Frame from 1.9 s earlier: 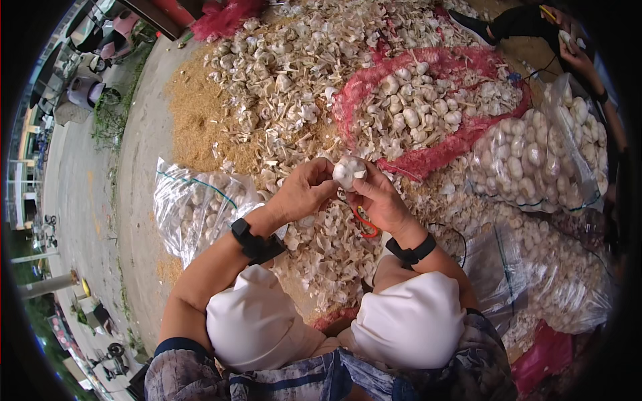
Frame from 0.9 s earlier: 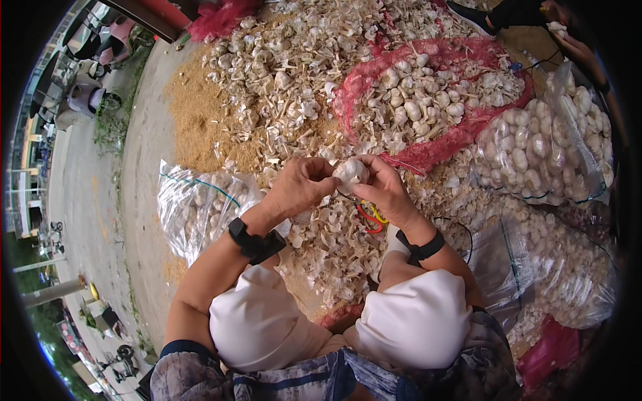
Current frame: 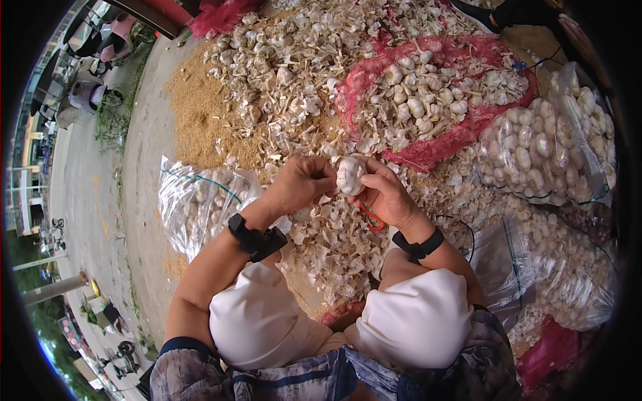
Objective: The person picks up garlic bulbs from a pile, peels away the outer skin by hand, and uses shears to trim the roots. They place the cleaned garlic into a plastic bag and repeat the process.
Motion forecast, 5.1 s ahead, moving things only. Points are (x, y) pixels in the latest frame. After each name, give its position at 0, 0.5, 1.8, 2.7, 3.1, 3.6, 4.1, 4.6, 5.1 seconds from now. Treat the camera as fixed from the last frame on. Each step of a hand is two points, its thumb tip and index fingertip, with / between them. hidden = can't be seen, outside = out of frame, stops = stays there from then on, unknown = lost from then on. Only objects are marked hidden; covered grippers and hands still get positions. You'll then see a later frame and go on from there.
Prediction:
white garlic bulb: (350, 175) (351, 174) (368, 168) (362, 194) (356, 200) (350, 183) (233, 241) hidden hidden
white garlic bulb: hidden hidden hidden (315, 191) (343, 164) (338, 152) (222, 219) hidden hidden
left hand: (340, 180)/(336, 186) (341, 181)/(337, 187) (339, 169)/(335, 185) (324, 158)/(329, 163) (340, 158)/(352, 156) (342, 136)/(360, 142) (221, 214)/(244, 216) (241, 251)/(242, 240) (212, 253)/(211, 242)
right hand: (366, 174)/(348, 162) (365, 173)/(349, 154) (367, 170)/(353, 150) (346, 189)/(344, 170) (347, 177)/(340, 163) (344, 160)/(347, 130) (293, 169)/(271, 138) (409, 141)/(409, 135) (419, 127)/(406, 108)

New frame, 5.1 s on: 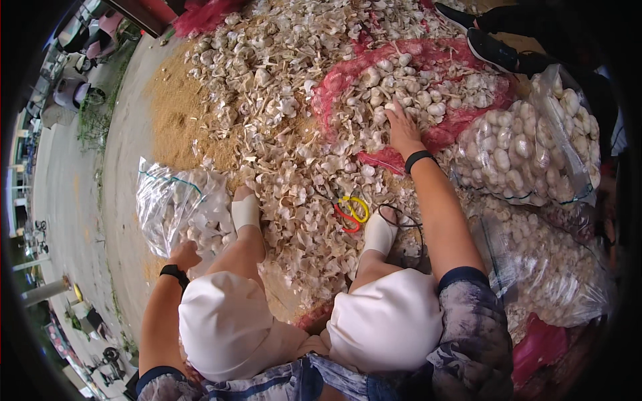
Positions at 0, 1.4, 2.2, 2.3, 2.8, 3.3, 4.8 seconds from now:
white garlic bulb: hidden (381, 143) (309, 168) (309, 175) (308, 186) (288, 180) (297, 169)
left hand: (190, 252)/(189, 241) (148, 268)/(146, 270) (320, 165)/(324, 163) (318, 169)/(325, 172) (318, 204)/(316, 191) (291, 169)/(295, 165) (292, 154)/(306, 152)
right hand: (400, 128)/(389, 109) (381, 153)/(381, 133) (327, 180)/(323, 154) (324, 188)/(317, 161) (326, 184)/(326, 182) (349, 218)/(348, 194) (347, 213)/(353, 185)

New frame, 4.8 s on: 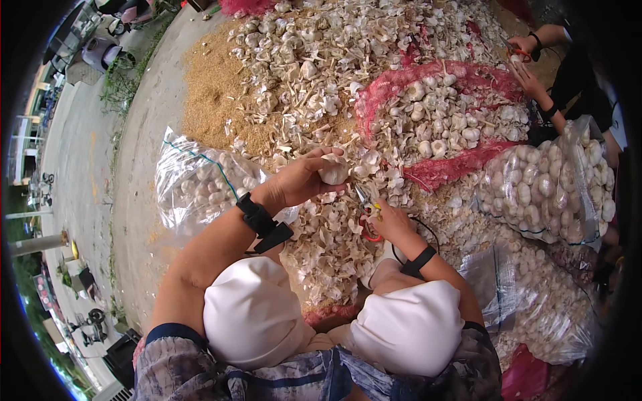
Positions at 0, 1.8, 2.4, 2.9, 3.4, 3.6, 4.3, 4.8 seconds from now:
white garlic bulb: (333, 169) (389, 159) (368, 155) (372, 141) (376, 138) (373, 142) (370, 144) (365, 153)
red and yellow handled shears: (370, 214) (367, 242) stops
left hand: (331, 154)/(343, 154) (354, 157)/(356, 132) (344, 163)/(326, 157) (324, 127)/(323, 137) (355, 139)/(355, 127) (339, 135)/(346, 132) (336, 132)/(337, 127) (331, 131)/(330, 137)
right hand: (368, 219)/(377, 193) (387, 186)/(380, 119) (351, 175)/(355, 123) (357, 177)/(351, 112) (359, 174)/(365, 102) (357, 176)/(360, 107) (356, 179)/(353, 109) (358, 187)/(350, 118)

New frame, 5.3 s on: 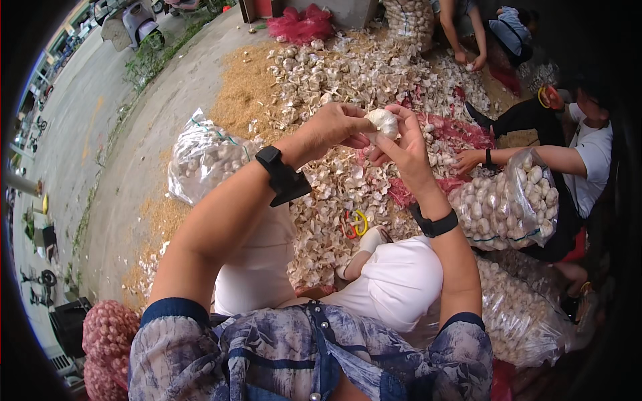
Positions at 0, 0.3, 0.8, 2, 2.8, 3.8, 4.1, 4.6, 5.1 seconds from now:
left hand: (373, 125)/(371, 128) (370, 126)/(369, 131) (362, 128)/(362, 136) (384, 108)/(380, 115) (386, 104)/(374, 107) (380, 112)/(372, 118) (362, 102)/(362, 121) (378, 110)/(369, 117) (379, 109)/(372, 116)
right hand: (379, 134)/(385, 111) (375, 139)/(378, 111) (376, 139)/(373, 114) (387, 125)/(382, 110) (392, 126)/(385, 106) (381, 136)/(385, 105) (380, 137)/(385, 112) (386, 134)/(386, 110) (381, 138)/(383, 111)

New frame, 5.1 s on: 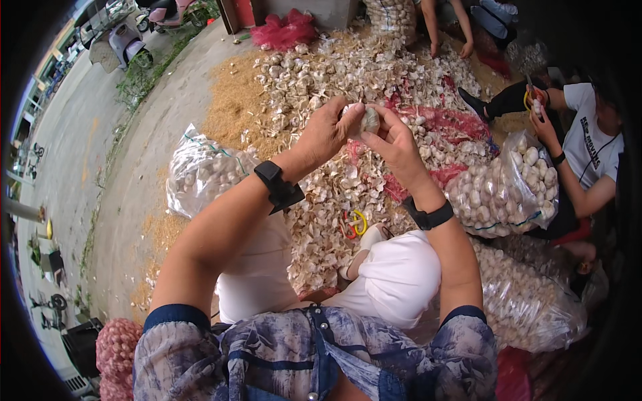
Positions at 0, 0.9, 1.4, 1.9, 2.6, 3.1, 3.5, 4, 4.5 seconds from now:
white garlic bulb: (361, 120) (372, 121) (322, 117) hidden hidden hidden hidden hidden hidden
white garlic bulb: hidden hidden hidden hidden (397, 172) (370, 162) (355, 173) (353, 168) (354, 162)
clear plastic bag of garlic with green stripe: (204, 172) (204, 172) (204, 172) (204, 172) (223, 170) (240, 154) stops
left hand: (359, 107)/(354, 114) (357, 104)/(365, 123) (321, 96)/(335, 111) (258, 221)/(253, 221) (228, 194)/(229, 180) (349, 160)/(345, 154) (348, 168)/(338, 171) (346, 164)/(341, 165) (343, 158)/(343, 166)
right hand: (363, 135)/(363, 108) (371, 130)/(367, 107) (347, 135)/(366, 139) (363, 145)/(364, 145) (396, 174)/(398, 167) (369, 168)/(371, 153) (344, 178)/(352, 161) (341, 176)/(351, 157) (358, 161)/(353, 156)

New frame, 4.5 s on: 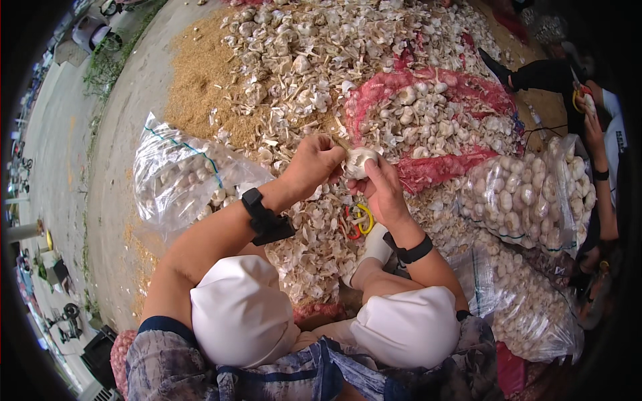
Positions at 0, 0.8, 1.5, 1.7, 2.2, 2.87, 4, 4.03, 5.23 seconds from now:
left hand: (343, 156)/(344, 168) (357, 171)/(351, 165) (356, 165)/(360, 152) (349, 162)/(355, 157) (350, 159)/(355, 142) (355, 167)/(354, 146) (347, 162)/(344, 154) (347, 164)/(343, 154) (351, 166)/(358, 153)
right hand: (366, 164)/(358, 153) (386, 154)/(354, 165) (374, 164)/(363, 160) (360, 173)/(365, 159) (368, 164)/(365, 158) (371, 166)/(361, 164) (369, 168)/(360, 167) (368, 169)/(359, 167) (365, 173)/(361, 171)

